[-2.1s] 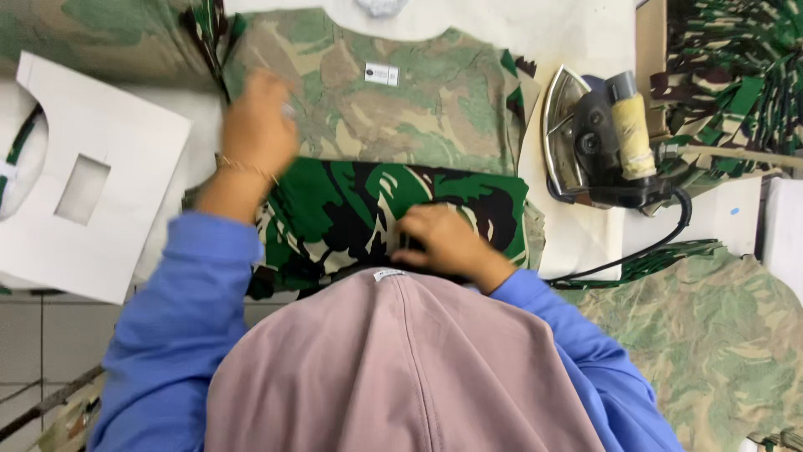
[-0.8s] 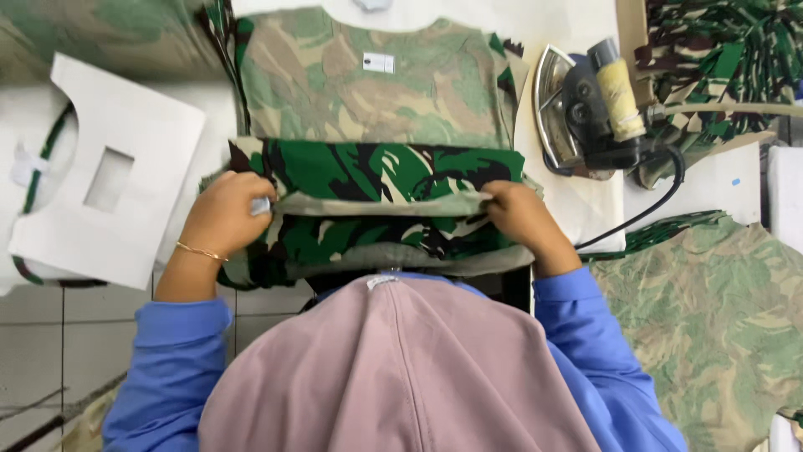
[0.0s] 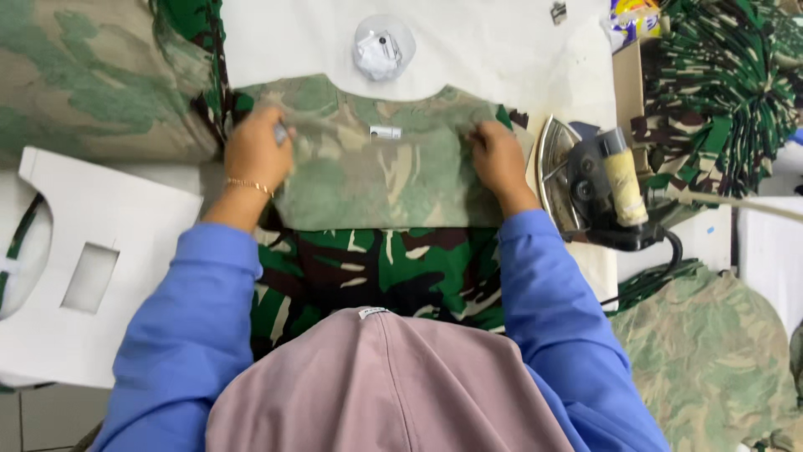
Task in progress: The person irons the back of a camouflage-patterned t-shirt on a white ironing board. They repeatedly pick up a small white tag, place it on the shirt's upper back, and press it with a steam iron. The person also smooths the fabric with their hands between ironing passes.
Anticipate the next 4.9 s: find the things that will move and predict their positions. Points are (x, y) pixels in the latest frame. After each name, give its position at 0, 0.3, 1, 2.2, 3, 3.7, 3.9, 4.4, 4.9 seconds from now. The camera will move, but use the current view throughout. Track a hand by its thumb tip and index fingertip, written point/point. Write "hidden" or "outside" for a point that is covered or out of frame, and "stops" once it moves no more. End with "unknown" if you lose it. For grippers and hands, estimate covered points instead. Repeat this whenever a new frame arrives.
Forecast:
stack of white tags: (280, 132) (284, 97) hidden hidden (339, 143) (271, 229) (245, 263) (250, 254) (231, 262)
camouflage t-shirt panel: (383, 178) (379, 159) (381, 153) (360, 156) (386, 158) stops
left hand: (290, 132)/(283, 125) (288, 95)/(282, 88) (339, 83)/(331, 93) (272, 110)/(292, 80) (335, 140)/(348, 126) (264, 279)/(245, 260) (273, 270)/(266, 232) (276, 267)/(258, 246) (267, 260)/(247, 240)
right hand: (474, 139)/(478, 138) (464, 107)/(469, 107) (432, 109)/(429, 103) (378, 132)/(375, 94) (426, 115)/(435, 79) (515, 255)/(526, 227) (505, 258)/(506, 220) (504, 261)/(511, 237) (534, 259)/(542, 244)

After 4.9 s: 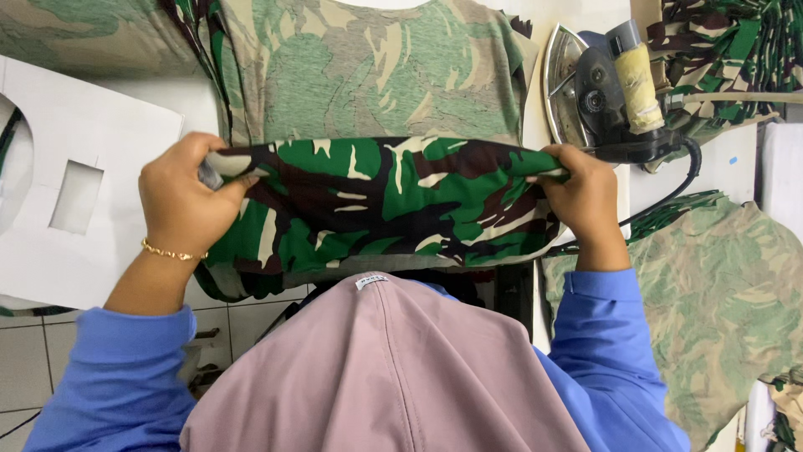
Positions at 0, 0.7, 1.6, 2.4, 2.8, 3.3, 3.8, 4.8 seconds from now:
stack of white tags: (210, 176) (239, 152) (361, 208) (351, 191) (343, 56) (353, 60) (358, 68) (354, 60)
small white tag: hidden hidden hidden (365, 179) (378, 56) (378, 57) (378, 56) (375, 46)
camouflage t-shirt panel: (383, 198) (381, 180) (380, 146) stops
left hand: (249, 178)/(224, 152) (257, 157)/(234, 116) (369, 194)/(381, 144) (354, 191)/(373, 144) (361, 76)/(354, 49) (363, 74)/(358, 44) (361, 76)/(360, 55) (362, 66)/(359, 39)
right hand: (532, 177)/(541, 158) (501, 156)/(511, 126) (361, 205)/(361, 166) (371, 177)/(373, 179) (372, 50)/(374, 39) (385, 67)/(384, 43) (384, 69)/(381, 37) (383, 54)/(381, 33)

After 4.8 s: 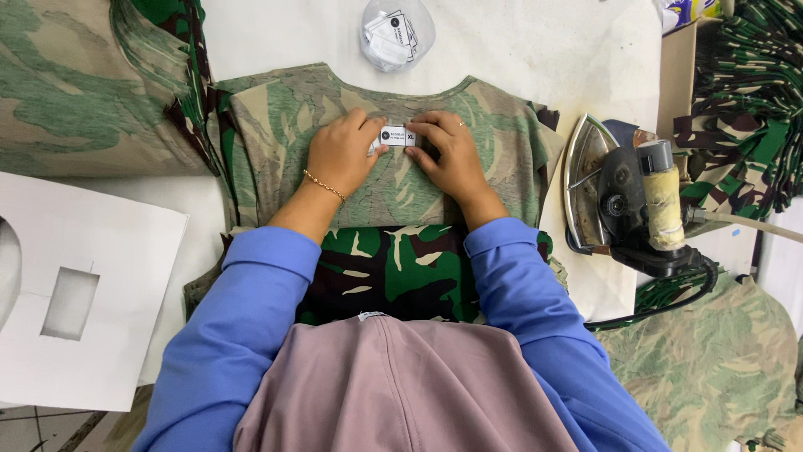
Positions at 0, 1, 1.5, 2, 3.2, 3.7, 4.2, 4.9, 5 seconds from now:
steam iron: (624, 195) (620, 189) (617, 189) (623, 189) (518, 174) (632, 177) (644, 181) stops
stack of white tags: (374, 146) (367, 146) (370, 131) (366, 130) (247, 304) (310, 233) (296, 143) (340, 307) (344, 321)
camouflage t-shirt panel: (389, 267) (389, 267) (389, 267) (389, 267) (389, 267) (389, 267) (389, 267) (398, 294) (391, 301)
left hand: (382, 151)/(382, 125) (387, 159)/(376, 127) (385, 143)/(381, 115) (387, 145)/(380, 109) (265, 286)/(276, 284) (315, 234)/(324, 223) (285, 141)/(295, 123) (341, 309)/(349, 295) (351, 317)/(357, 310)
right hand: (407, 147)/(407, 127) (630, 154)/(651, 148) (629, 153)/(649, 144) (631, 156)/(655, 137) (502, 141)/(522, 118) (645, 145)/(672, 135) (494, 143)/(503, 107) (386, 337)/(399, 322) (386, 326)/(401, 318)

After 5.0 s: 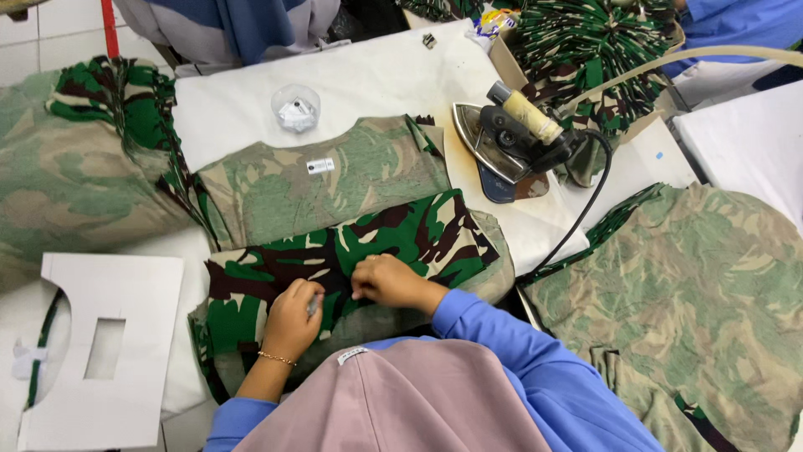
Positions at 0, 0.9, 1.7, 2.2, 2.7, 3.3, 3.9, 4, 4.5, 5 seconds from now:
stack of white tags: (314, 304) (309, 289) (250, 186) (241, 162) (279, 235) hidden hidden hidden hidden (294, 201)
camouflage t-shirt panel: (341, 270) (339, 259) (324, 197) (318, 187) (313, 183) (328, 181) (328, 181) (330, 181) (323, 183) (317, 183)
left hand: (319, 300)/(322, 292) (304, 289)/(304, 284) (256, 185)/(249, 186) (245, 159)/(238, 164) (274, 237)/(284, 223) (294, 191)/(294, 171) (294, 194)/(294, 173) (294, 195)/(295, 173) (286, 190)/(289, 165) (293, 207)/(287, 199)
right hand: (350, 299)/(361, 290) (381, 283)/(371, 268) (382, 154)/(388, 144) (370, 132)/(376, 126) (359, 197)/(353, 188) (380, 140)/(376, 131) (375, 121)/(368, 115) (369, 134)/(360, 120) (343, 145)/(344, 118) (332, 207)/(334, 177)

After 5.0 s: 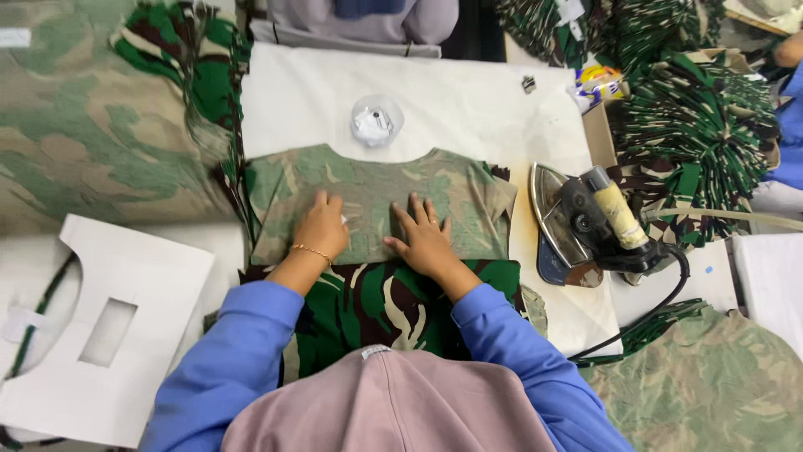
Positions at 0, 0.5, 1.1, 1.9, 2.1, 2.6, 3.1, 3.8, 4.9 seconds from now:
steam iron: (590, 220) (590, 220) (590, 220) (590, 220) (590, 220) (590, 220) (590, 220) (590, 220) (406, 202)
stack of white tags: (344, 220) (350, 331) (369, 322) (356, 282) (357, 274) (359, 193) (360, 191) (279, 198) (245, 300)
small white tag: hidden hidden hidden (389, 273) (385, 270) (381, 185) stops
left hand: (342, 226)/(338, 215) (353, 340)/(365, 294) (356, 273)/(387, 266) (387, 285)/(378, 272) (385, 279)/(375, 273) (369, 204)/(366, 180) (367, 201)/(366, 181) (302, 203)/(297, 173) (235, 269)/(244, 282)
right hand: (384, 241)/(393, 208) (351, 360)/(354, 311) (365, 357)/(377, 312) (394, 275)/(405, 267) (384, 276)/(389, 264) (382, 184)/(378, 171) (386, 199)/(387, 178) (554, 170)/(578, 141) (373, 170)/(407, 171)

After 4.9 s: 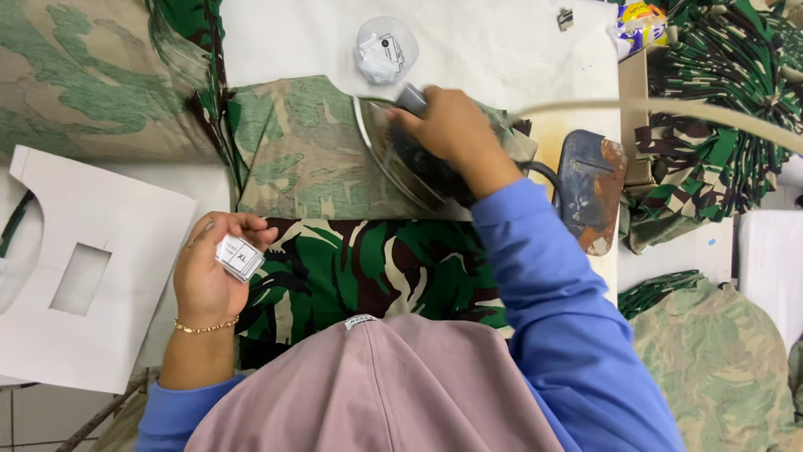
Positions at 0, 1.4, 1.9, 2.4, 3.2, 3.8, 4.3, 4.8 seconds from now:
steam iron: (420, 153) (610, 183) stops
stack of white tags: (238, 257) (309, 340) (356, 312) (360, 293) (282, 127) (291, 85) hidden hidden
camouflage t-shirt panel: (379, 266) (370, 237) (378, 228) (378, 236) (381, 174) (376, 167) (367, 167) (385, 161)
left hand: (226, 222)/(237, 238) (333, 335)/(325, 318) (369, 312)/(361, 302) (360, 289)/(358, 288) (291, 144)/(286, 127) (299, 90)/(289, 86) (296, 175)/(312, 163) (359, 156)/(368, 135)
right hand: (388, 113)/(427, 117) (372, 296)/(377, 293) (379, 288)/(380, 290) (391, 295)/(388, 273) (473, 173)/(476, 154) (457, 104)/(467, 94) (375, 159)/(374, 115) (434, 172)/(420, 161)

